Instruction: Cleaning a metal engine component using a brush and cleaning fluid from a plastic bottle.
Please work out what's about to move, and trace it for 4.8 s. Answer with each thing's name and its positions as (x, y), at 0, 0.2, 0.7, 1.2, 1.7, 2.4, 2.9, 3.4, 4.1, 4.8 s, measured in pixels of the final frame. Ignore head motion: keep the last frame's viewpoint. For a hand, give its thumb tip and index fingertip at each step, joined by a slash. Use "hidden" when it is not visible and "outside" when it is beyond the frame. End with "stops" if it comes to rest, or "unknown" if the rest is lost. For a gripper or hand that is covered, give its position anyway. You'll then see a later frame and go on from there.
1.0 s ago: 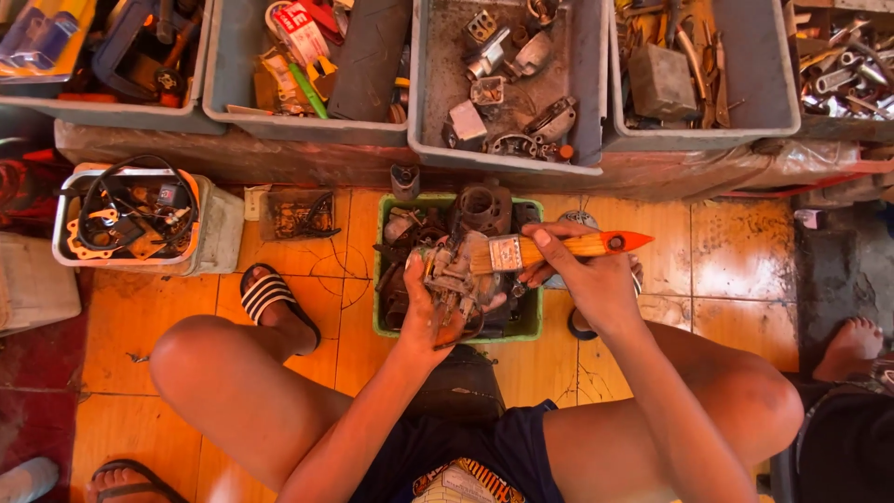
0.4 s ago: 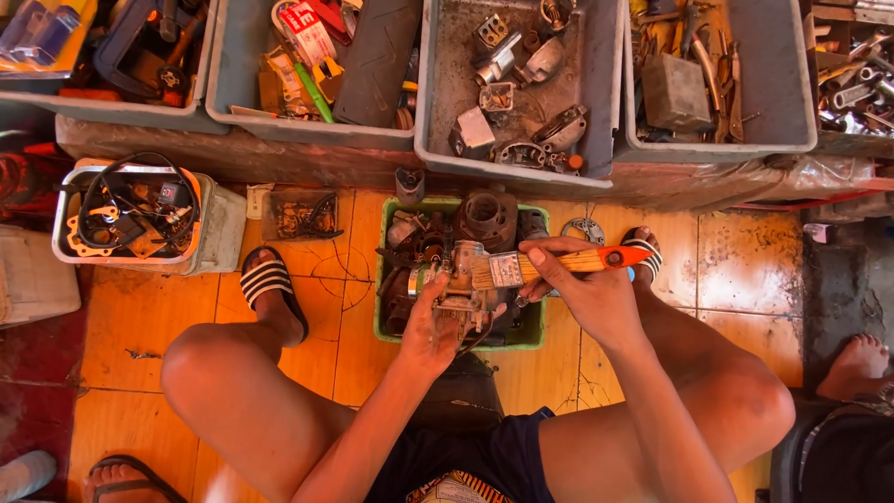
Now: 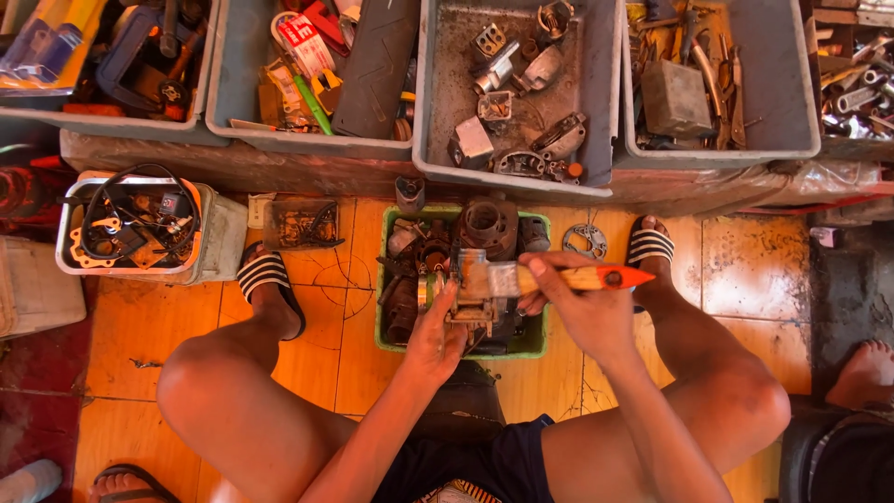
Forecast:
metal carburetor: (461, 296) (461, 295) (457, 285) (462, 281) (453, 284) (454, 295) (450, 291) (448, 295) stops
paintbrush with orange-tipped wooden handle: (556, 278) (555, 284) (542, 280) (540, 253) (543, 253) (527, 274) (520, 273) (518, 270) (509, 280) (507, 289)
left hand: (466, 327)/(445, 276) (458, 293)/(443, 273) (451, 277)/(449, 249) (468, 267)/(457, 260) (456, 273)/(440, 262) (442, 281)/(422, 277) (470, 292)/(455, 292) (474, 301)/(456, 285) (417, 262)/(405, 273) (425, 277)/(409, 283)
right hand: (528, 266)/(518, 260) (521, 264)/(518, 256) (509, 262)/(505, 263) (524, 235)/(523, 237) (527, 234)/(518, 231) (503, 255)/(498, 249) (493, 255)/(491, 250) (505, 255)/(493, 254) (485, 263)/(483, 260) (479, 272)/(478, 268)

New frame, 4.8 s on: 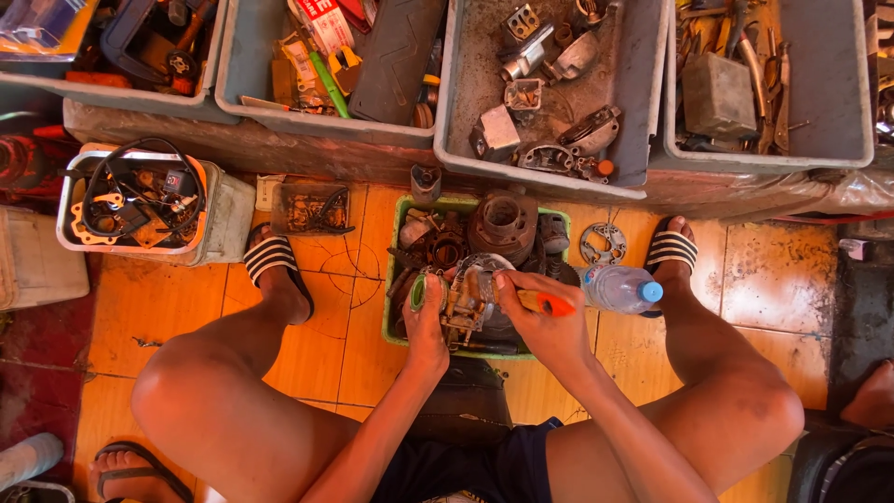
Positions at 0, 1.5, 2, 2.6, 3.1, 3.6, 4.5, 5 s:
paintbrush with orange-tipped wooden handle: (528, 298) (535, 288) (514, 306) (501, 293) (511, 285) (528, 299) (514, 314) (508, 315)
left hand: (439, 279)/(420, 281) (432, 253)/(448, 257) (415, 278)/(465, 273) (431, 277)/(462, 274) (446, 276)/(484, 271) (423, 276)/(463, 271) (424, 275)/(445, 285) (430, 279)/(461, 290)
right hand: (498, 278)/(497, 272) (503, 274)/(496, 272) (501, 295)/(475, 257) (498, 287)/(491, 279) (496, 278)/(500, 253) (508, 283)/(490, 287) (487, 294)/(473, 299) (491, 296)/(474, 299)

